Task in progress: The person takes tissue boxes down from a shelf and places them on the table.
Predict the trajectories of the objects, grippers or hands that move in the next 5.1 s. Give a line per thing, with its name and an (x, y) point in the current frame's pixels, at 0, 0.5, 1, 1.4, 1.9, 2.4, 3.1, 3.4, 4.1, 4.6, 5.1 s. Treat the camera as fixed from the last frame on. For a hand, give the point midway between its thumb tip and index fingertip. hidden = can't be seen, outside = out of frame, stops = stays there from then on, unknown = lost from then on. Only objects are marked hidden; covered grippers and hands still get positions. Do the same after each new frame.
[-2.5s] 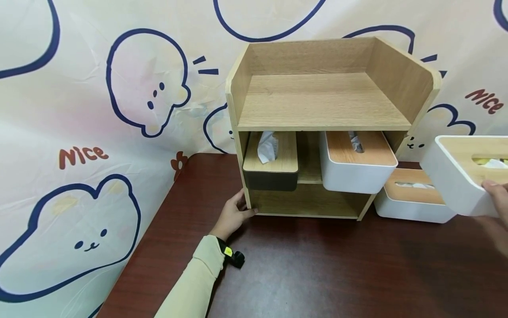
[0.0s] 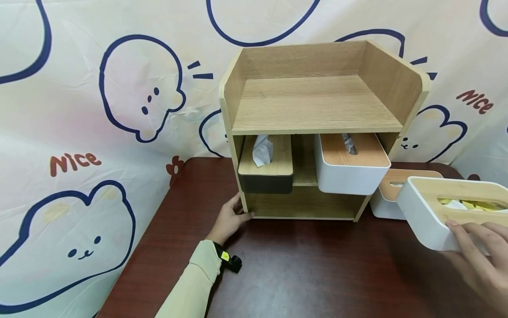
white tissue box with pale bamboo lid: (457, 212) (454, 218) (455, 224) (452, 228) (448, 232) (446, 236) (445, 243) (443, 244) (439, 247) stops
right hand: (444, 236) (439, 241) (437, 245) (434, 249) (430, 256) (426, 262) (422, 270) (420, 270) (415, 270) stops

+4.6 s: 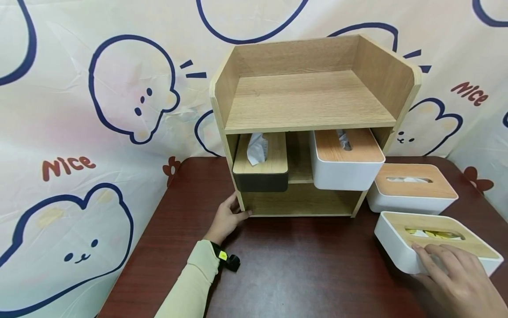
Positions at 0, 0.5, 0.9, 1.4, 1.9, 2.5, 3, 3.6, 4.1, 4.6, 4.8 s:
white tissue box with pale bamboo lid: (435, 242) (435, 243) (436, 246) (435, 247) (435, 250) (433, 251) stops
right hand: (411, 265) (411, 267) (408, 268) (406, 267) (405, 269) (403, 271) (401, 272) (400, 274) (401, 278) stops

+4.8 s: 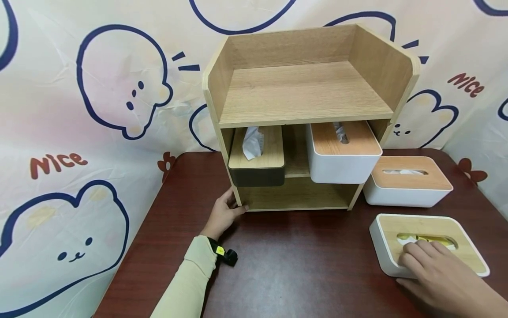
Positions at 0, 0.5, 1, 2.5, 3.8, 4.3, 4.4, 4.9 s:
right hand: (395, 273) (392, 262) (386, 254) (378, 181) (394, 114) (394, 117) (391, 120) (376, 134)

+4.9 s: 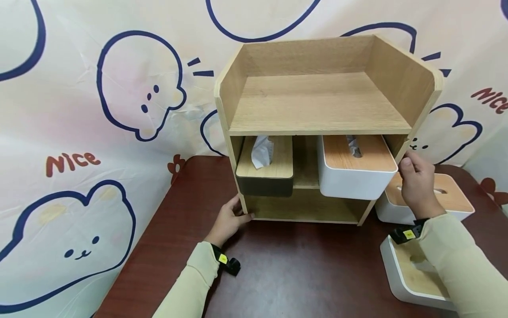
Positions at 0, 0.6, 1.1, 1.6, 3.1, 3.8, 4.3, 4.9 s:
left hand: (247, 202) (247, 202) (246, 202) (238, 215) (224, 213) (252, 216) (293, 221) (340, 202)
right hand: (391, 147) (380, 165) (378, 168) stops

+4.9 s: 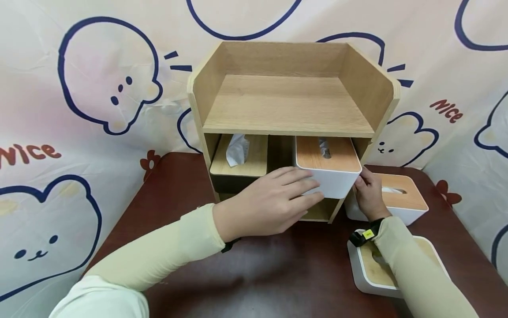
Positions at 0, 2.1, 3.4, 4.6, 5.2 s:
white tissue box with orange wood lid: (325, 164) (325, 164) (311, 164) stops
left hand: (309, 200) (353, 177) (342, 179) (333, 181) (334, 183)

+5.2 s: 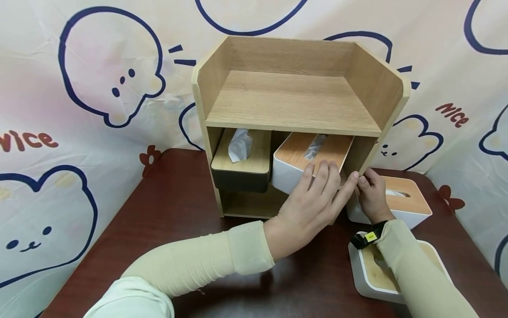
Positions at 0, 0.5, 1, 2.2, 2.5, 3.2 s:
white tissue box with orange wood lid: (312, 161) (312, 161) (313, 162) (320, 176) (322, 178) (329, 178)
left hand: (338, 182) (338, 182) (337, 186) (336, 214) (333, 220) (323, 224)

